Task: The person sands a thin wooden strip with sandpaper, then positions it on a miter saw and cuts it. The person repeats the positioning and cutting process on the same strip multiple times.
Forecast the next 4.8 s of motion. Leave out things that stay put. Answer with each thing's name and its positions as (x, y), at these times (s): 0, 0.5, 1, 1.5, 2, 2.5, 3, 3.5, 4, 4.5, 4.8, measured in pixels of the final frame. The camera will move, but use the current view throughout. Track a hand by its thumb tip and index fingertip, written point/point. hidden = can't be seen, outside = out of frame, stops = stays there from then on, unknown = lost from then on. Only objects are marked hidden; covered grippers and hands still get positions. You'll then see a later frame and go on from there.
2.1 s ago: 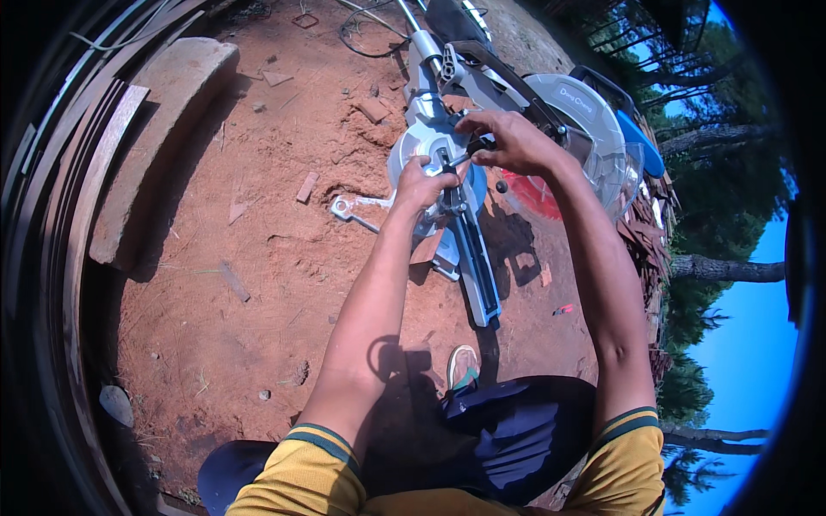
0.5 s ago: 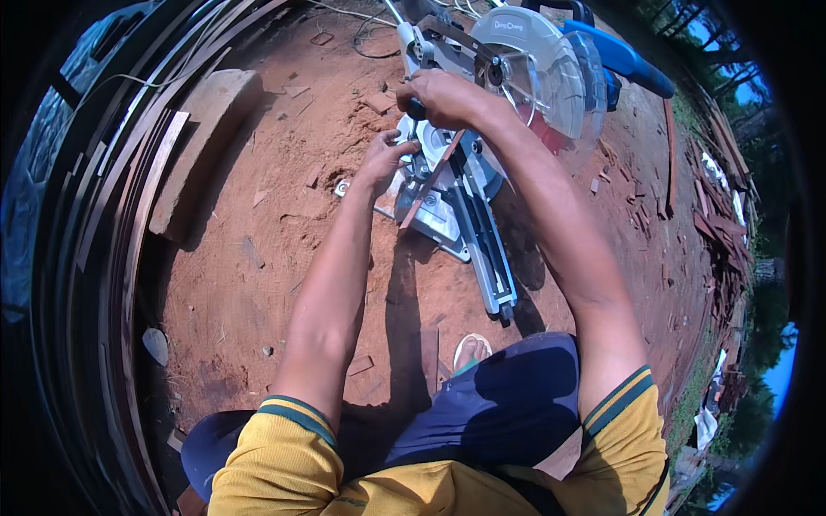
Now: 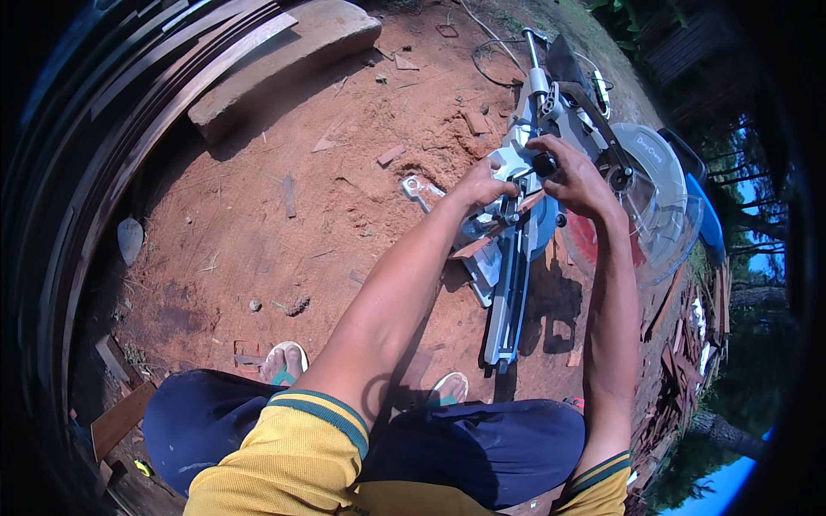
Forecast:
thin reddish wooden strip: (497, 230) (497, 230) (497, 230) (497, 230) (497, 230) (497, 230) (497, 230) (497, 230) (497, 230) (497, 230) (519, 212)
left hand: (517, 194)/(498, 167) (516, 195)/(497, 169) (516, 196)/(509, 187) (513, 193)/(502, 178) (504, 186)/(494, 168) (511, 189)/(502, 177) (519, 181)/(510, 180) (519, 182)/(512, 180) (514, 191)/(506, 176) (485, 213)/(466, 193) (492, 258)/(478, 227)
right hand: (540, 180)/(534, 150) (538, 170)/(545, 161) (552, 179)/(546, 167) (543, 173)/(545, 157) (534, 176)/(523, 147) (539, 164)/(543, 149) (540, 138)/(565, 156) (533, 156)/(554, 158) (553, 173)/(547, 156) (553, 172)/(553, 161) (554, 174)/(555, 158)

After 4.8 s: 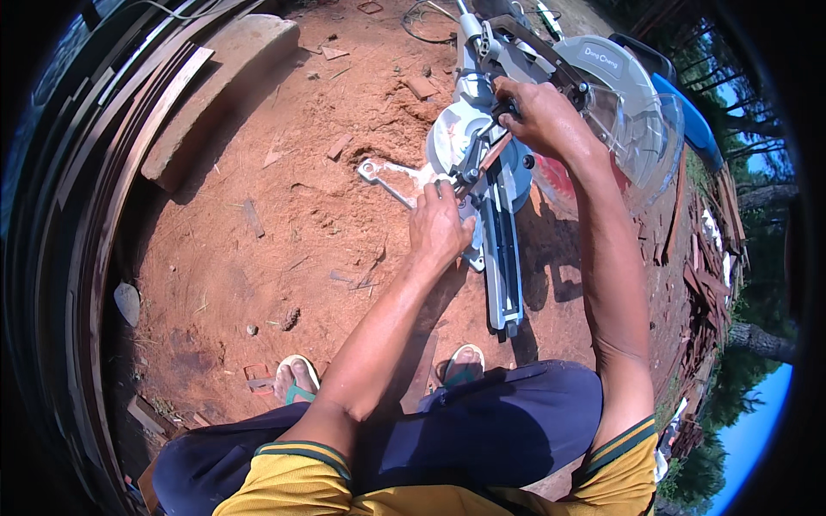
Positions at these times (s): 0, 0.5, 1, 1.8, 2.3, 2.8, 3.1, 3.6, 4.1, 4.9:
thin reddish wooden strip: (483, 165) (485, 165) (491, 162) (488, 162) (467, 177) (461, 178) (458, 180) (450, 193) (451, 190) (463, 180)
hold-down clamp with black knob: (476, 151) (476, 153) (478, 151) (475, 149) (475, 149) (463, 152) (459, 157) (469, 163) (476, 160) (477, 160)
left hand: (470, 220)/(446, 193) (447, 210)/(443, 198) (449, 201)/(442, 200) (447, 213)/(440, 205) (429, 206)/(427, 197) (458, 123)/(455, 136) (447, 152)/(456, 141) (468, 153)/(475, 153) (476, 144)/(483, 158) (458, 224)/(432, 198)
right hand: (505, 115)/(502, 98) (510, 115)/(509, 100) (508, 115)/(505, 93) (480, 181)/(475, 190) (472, 195)/(472, 182) (463, 191)/(457, 184) (453, 193)/(458, 180) (451, 192)/(454, 184) (457, 191)/(455, 184) (459, 191)/(457, 183)

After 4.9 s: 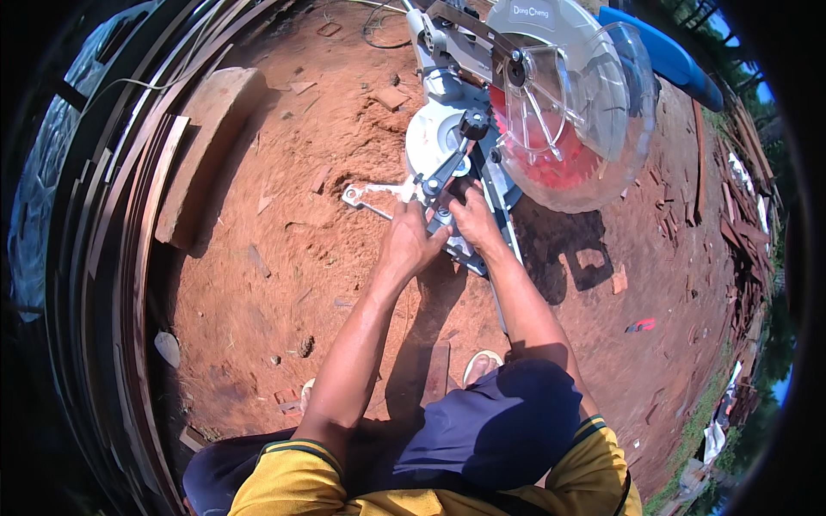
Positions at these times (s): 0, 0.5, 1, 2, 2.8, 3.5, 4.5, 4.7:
miter saw with blue handle and red blade: (523, 90) (523, 90) (523, 90) (522, 163) (521, 170) (522, 171) (524, 167) (539, 125)
left hand: (447, 232)/(418, 210) (428, 219)/(418, 212) stops

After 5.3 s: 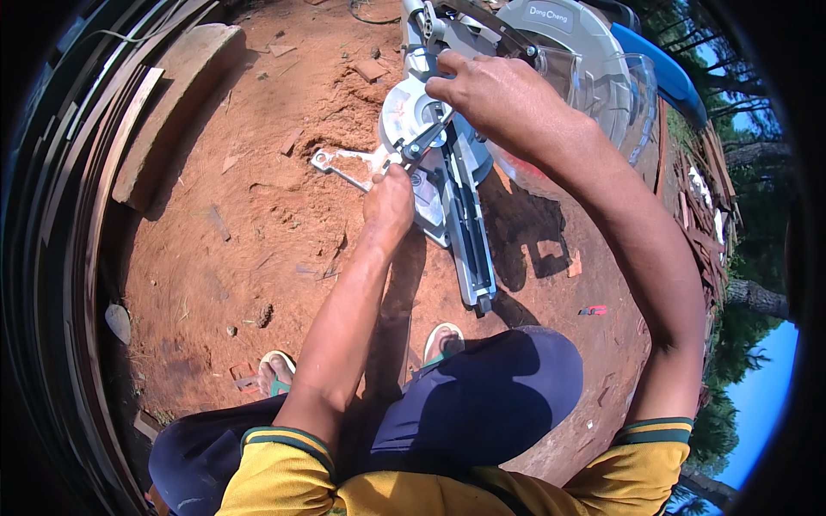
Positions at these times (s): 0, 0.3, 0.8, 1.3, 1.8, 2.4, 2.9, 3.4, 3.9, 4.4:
thin reddish wooden strip: (430, 144) (434, 144) (441, 132) (446, 130) stops
hold-down clamp with black knob: (430, 134) (430, 136) (437, 137) (449, 135) (450, 136) (448, 137) (439, 132) (441, 133) (448, 138) (445, 139)
left hand: (397, 183)/(391, 180) (399, 187)/(393, 180) (405, 188)/(399, 182) (421, 190)/(406, 177) (413, 193)/(401, 180) (412, 191)/(399, 178) (416, 189)/(405, 175) stops
right hand: (475, 92)/(442, 80) (458, 95)/(458, 90) (472, 97)/(464, 90) (485, 111)/(476, 89) (458, 202)/(454, 183) (453, 194)/(449, 175) (500, 109)/(475, 83) (466, 96)/(497, 88) (475, 103)/(499, 95) (485, 116)/(495, 98)

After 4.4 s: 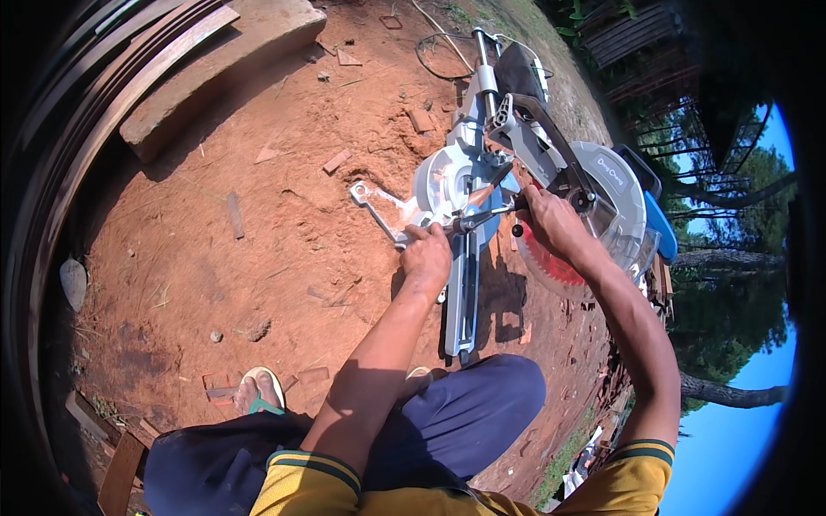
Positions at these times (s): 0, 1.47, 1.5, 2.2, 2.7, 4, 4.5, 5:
thin reddish wooden strip: (475, 201) (473, 206) (473, 206) (472, 205) (464, 210) (465, 218) (471, 217) (472, 216)
left hand: (434, 242)/(425, 232) (438, 246)/(442, 230) (438, 247)/(442, 230) (464, 251)/(442, 203) (474, 195)/(465, 211) (477, 210)/(465, 218) stops
right hand: (522, 213)/(534, 201) (529, 219)/(538, 209) (531, 221)/(540, 213) (515, 229)/(528, 207) (523, 207)/(525, 202) (529, 215)/(529, 206) (527, 239)/(536, 226) (533, 227)/(538, 215)

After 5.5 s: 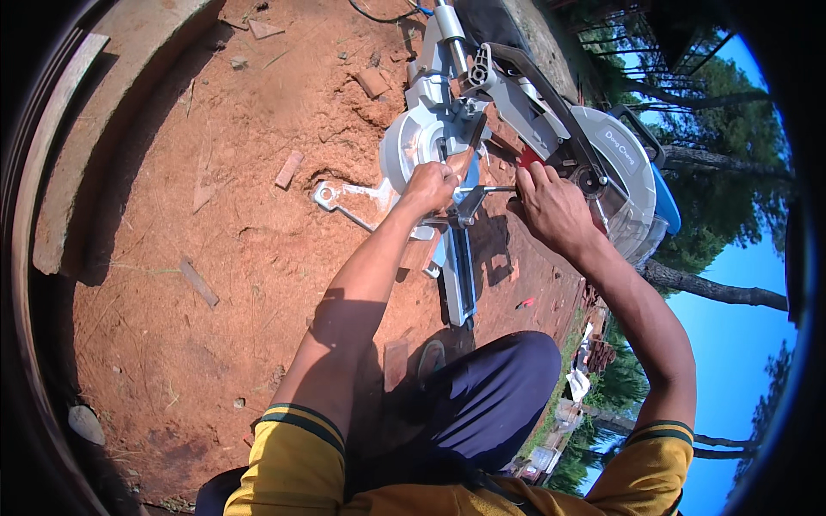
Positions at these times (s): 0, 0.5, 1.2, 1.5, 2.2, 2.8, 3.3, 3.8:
thin reddish wooden strip: (452, 178) (452, 177) (452, 175) (451, 176) (451, 177) (429, 206) (428, 201) (434, 178)
miter saw with blue handle and red blade: (587, 178) (587, 178) (587, 178) (587, 178) (587, 178) (587, 178) (516, 183) (500, 185)
left hand: (459, 177)/(445, 188) (458, 178)/(446, 191) (459, 178)/(446, 190) (458, 177)/(447, 188) (461, 177)/(444, 189) (449, 177)/(437, 188) (410, 243)/(384, 211) (398, 224)/(393, 218)
right hand: (515, 204)/(528, 176) (512, 182)/(539, 185) (521, 197)/(531, 174) (511, 181)/(536, 191) (524, 185)/(523, 177) (685, 226)/(689, 185) (611, 261)/(626, 230) (588, 258)/(596, 235)

